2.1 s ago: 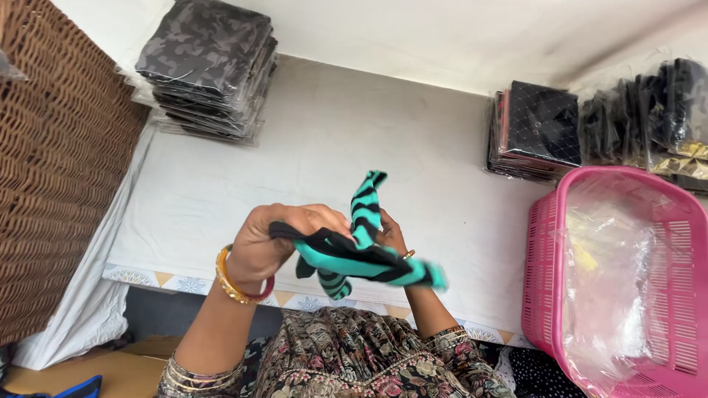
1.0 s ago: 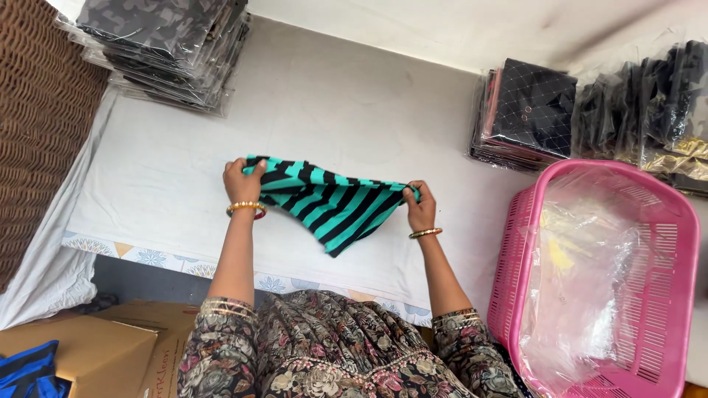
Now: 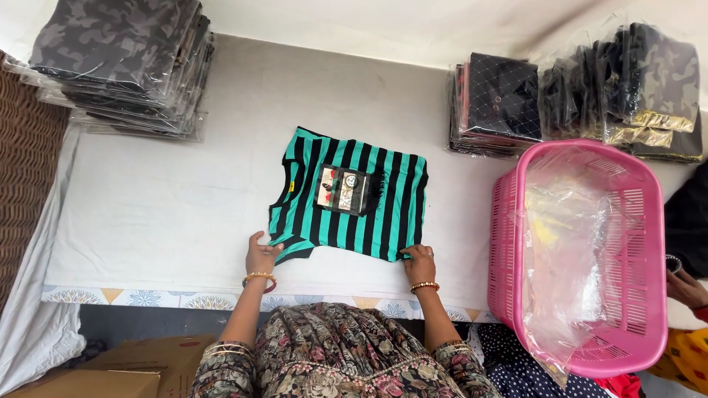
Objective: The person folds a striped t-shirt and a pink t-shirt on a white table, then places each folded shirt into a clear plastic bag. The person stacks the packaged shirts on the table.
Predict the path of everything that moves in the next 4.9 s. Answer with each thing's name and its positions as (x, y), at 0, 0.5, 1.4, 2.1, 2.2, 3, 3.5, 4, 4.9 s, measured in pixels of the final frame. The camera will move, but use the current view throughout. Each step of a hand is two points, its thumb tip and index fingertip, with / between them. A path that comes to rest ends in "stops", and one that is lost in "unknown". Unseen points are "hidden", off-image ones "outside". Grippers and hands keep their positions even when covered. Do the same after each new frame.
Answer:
teal and black striped t-shirt: (350, 197) (349, 190) (347, 222) (345, 196) (345, 199) (344, 182) (344, 189) (344, 208) (346, 206)
left hand: (283, 245)/(269, 235) (272, 223)/(265, 216) (286, 148)/(294, 140) (293, 274)/(292, 260) (291, 266)/(290, 261) (287, 221)/(270, 191) (273, 221)/(270, 192) (268, 236)/(266, 209) (296, 152)/(286, 134)
right hand: (408, 260)/(401, 251) (434, 238)/(433, 230) (433, 178)/(432, 176) (398, 271)/(395, 257) (398, 262)/(394, 254) (397, 237)/(409, 207) (414, 231)/(421, 212) (417, 246)/(420, 227) (403, 182)/(403, 161)

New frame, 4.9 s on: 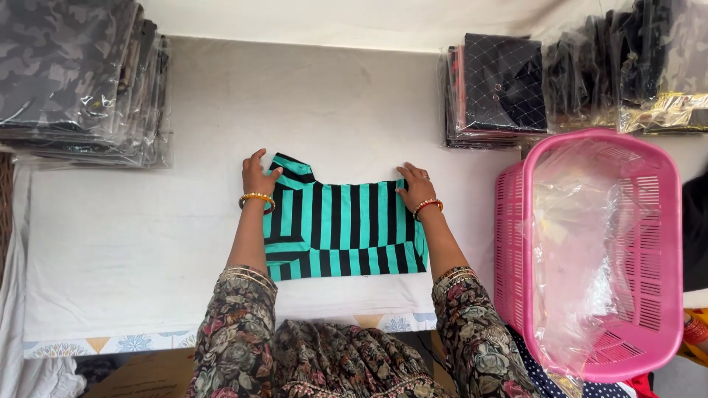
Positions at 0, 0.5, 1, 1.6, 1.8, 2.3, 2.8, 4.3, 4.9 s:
teal and black striped t-shirt: (341, 224) (340, 232) (336, 237) (338, 239) (339, 240) (337, 241) (337, 239) (332, 242) (322, 245)
left hand: (280, 170)/(267, 152) (272, 200)/(276, 194) (258, 230)/(266, 230) (279, 240)/(285, 233) (274, 249)/(285, 235) (282, 255)/(286, 250) (297, 233)/(289, 208) (381, 224)/(394, 218) (336, 229)/(360, 225)
right hand: (399, 191)/(399, 169) (413, 204)/(410, 203) (416, 216)/(410, 211) (381, 228)/(379, 213) (362, 248)/(356, 236) (386, 241)/(387, 231) (386, 226)/(399, 203) (408, 230)/(417, 227) (364, 250)/(370, 225)

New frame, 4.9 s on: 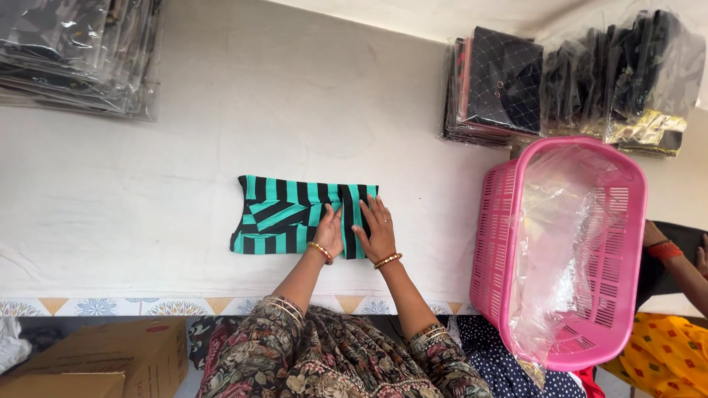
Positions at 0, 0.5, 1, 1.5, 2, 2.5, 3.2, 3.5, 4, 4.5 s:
teal and black striped t-shirt: (308, 217) (292, 214) (282, 210) (287, 211) (284, 214) (274, 192) (314, 218) (326, 197) stops
left hand: (325, 202)/(347, 202) (260, 194)/(293, 195) (212, 187)/(242, 184) (260, 187)/(244, 167) (259, 181)/(250, 178) (248, 166)/(249, 149) (265, 185)/(280, 184) (277, 176)/(280, 171) (296, 225)/(290, 221) (294, 224)/(290, 221)
right hand: (353, 225)/(361, 200) (274, 231)/(286, 197) (245, 223)/(250, 192) (318, 195)/(327, 170) (238, 257)/(231, 236) (295, 215)/(294, 210) (371, 187)/(369, 177) (369, 176)/(372, 158) (360, 218)/(362, 220) (354, 206)/(355, 209)

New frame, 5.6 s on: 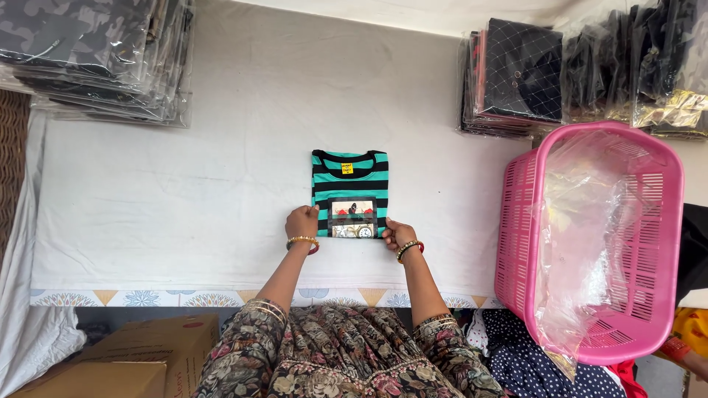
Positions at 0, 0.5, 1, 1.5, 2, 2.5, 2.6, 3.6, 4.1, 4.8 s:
teal and black striped t-shirt: (350, 195) (351, 194) (350, 192) (348, 193) (352, 194) (346, 193) (347, 192) (354, 173) stops
left hand: (317, 206)/(315, 217) (318, 200)/(322, 212) (313, 205)/(315, 213) (317, 226)/(309, 238) (325, 187)/(323, 172) (324, 162)/(322, 140) (325, 164)/(321, 143) (310, 220)/(318, 218) (323, 195)/(313, 202) (319, 200)/(312, 203)
right hand: (387, 217)/(383, 224) (382, 218)/(381, 222) (381, 218)/(381, 223) (378, 230)/(383, 236) (381, 193)/(387, 188) (371, 169)/(381, 146) (371, 170)/(378, 151) (398, 228)/(389, 223) (383, 201)/(387, 210) (382, 211)/(390, 221)

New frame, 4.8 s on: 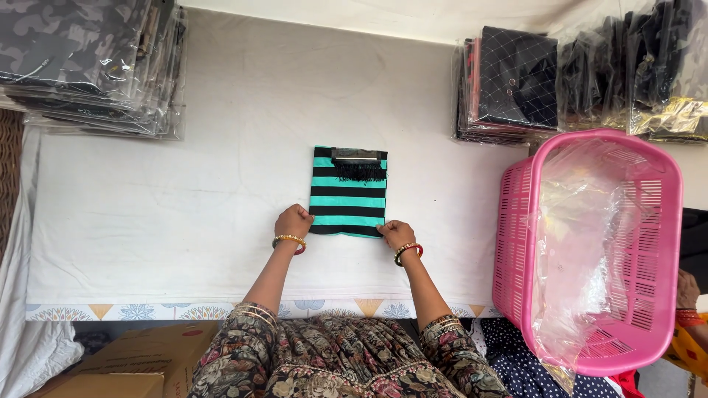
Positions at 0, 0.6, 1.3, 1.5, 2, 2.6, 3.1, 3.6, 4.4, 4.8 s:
teal and black striped t-shirt: (348, 191) (351, 189) (349, 191) (345, 191) (343, 190) (338, 180) (340, 174) (340, 211) (342, 180) (342, 180)
left hand: (313, 216)/(306, 219) (350, 181)/(345, 157) (348, 200)/(340, 169) (319, 235)/(314, 206) (320, 221)/(302, 199) (346, 195)/(343, 186) (347, 177)/(331, 184) (308, 189)/(309, 185) (306, 212)/(304, 206) (319, 228)/(318, 208)
right hand: (377, 226)/(385, 236) (356, 183)/(367, 159) (356, 200)/(369, 174) (367, 227)/(380, 204) (366, 224)/(388, 205) (348, 220)/(360, 202) (308, 207)/(344, 197) (390, 216)/(386, 204) (378, 227)/(365, 213) (401, 225)/(394, 209)

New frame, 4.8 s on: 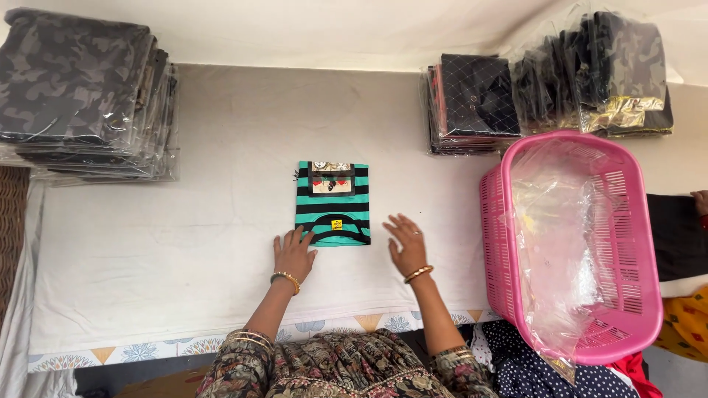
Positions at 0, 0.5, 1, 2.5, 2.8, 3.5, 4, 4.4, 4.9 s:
teal and black striped t-shirt: (333, 203) (333, 203) (333, 203) (333, 203) (333, 203) (330, 206) (353, 225) stops
clear plastic bag: hidden (554, 232) (550, 227) (341, 190) (272, 191) (249, 214) stops
left hand: (314, 253)/(311, 234) (303, 267)/(302, 247) (304, 270)/(304, 249) (317, 239)/(311, 229) (238, 248)/(232, 237) (322, 247)/(323, 231) (333, 265)/(323, 248) (334, 242)/(315, 237) (341, 245)/(331, 236)
right hand: (392, 239)/(383, 224) (525, 235)/(525, 236) (510, 237)/(526, 230) (353, 253)/(347, 243) (380, 241)/(383, 226) (345, 223)/(355, 223) (380, 251)/(384, 241) (374, 225)/(374, 224) (377, 233)/(386, 201)

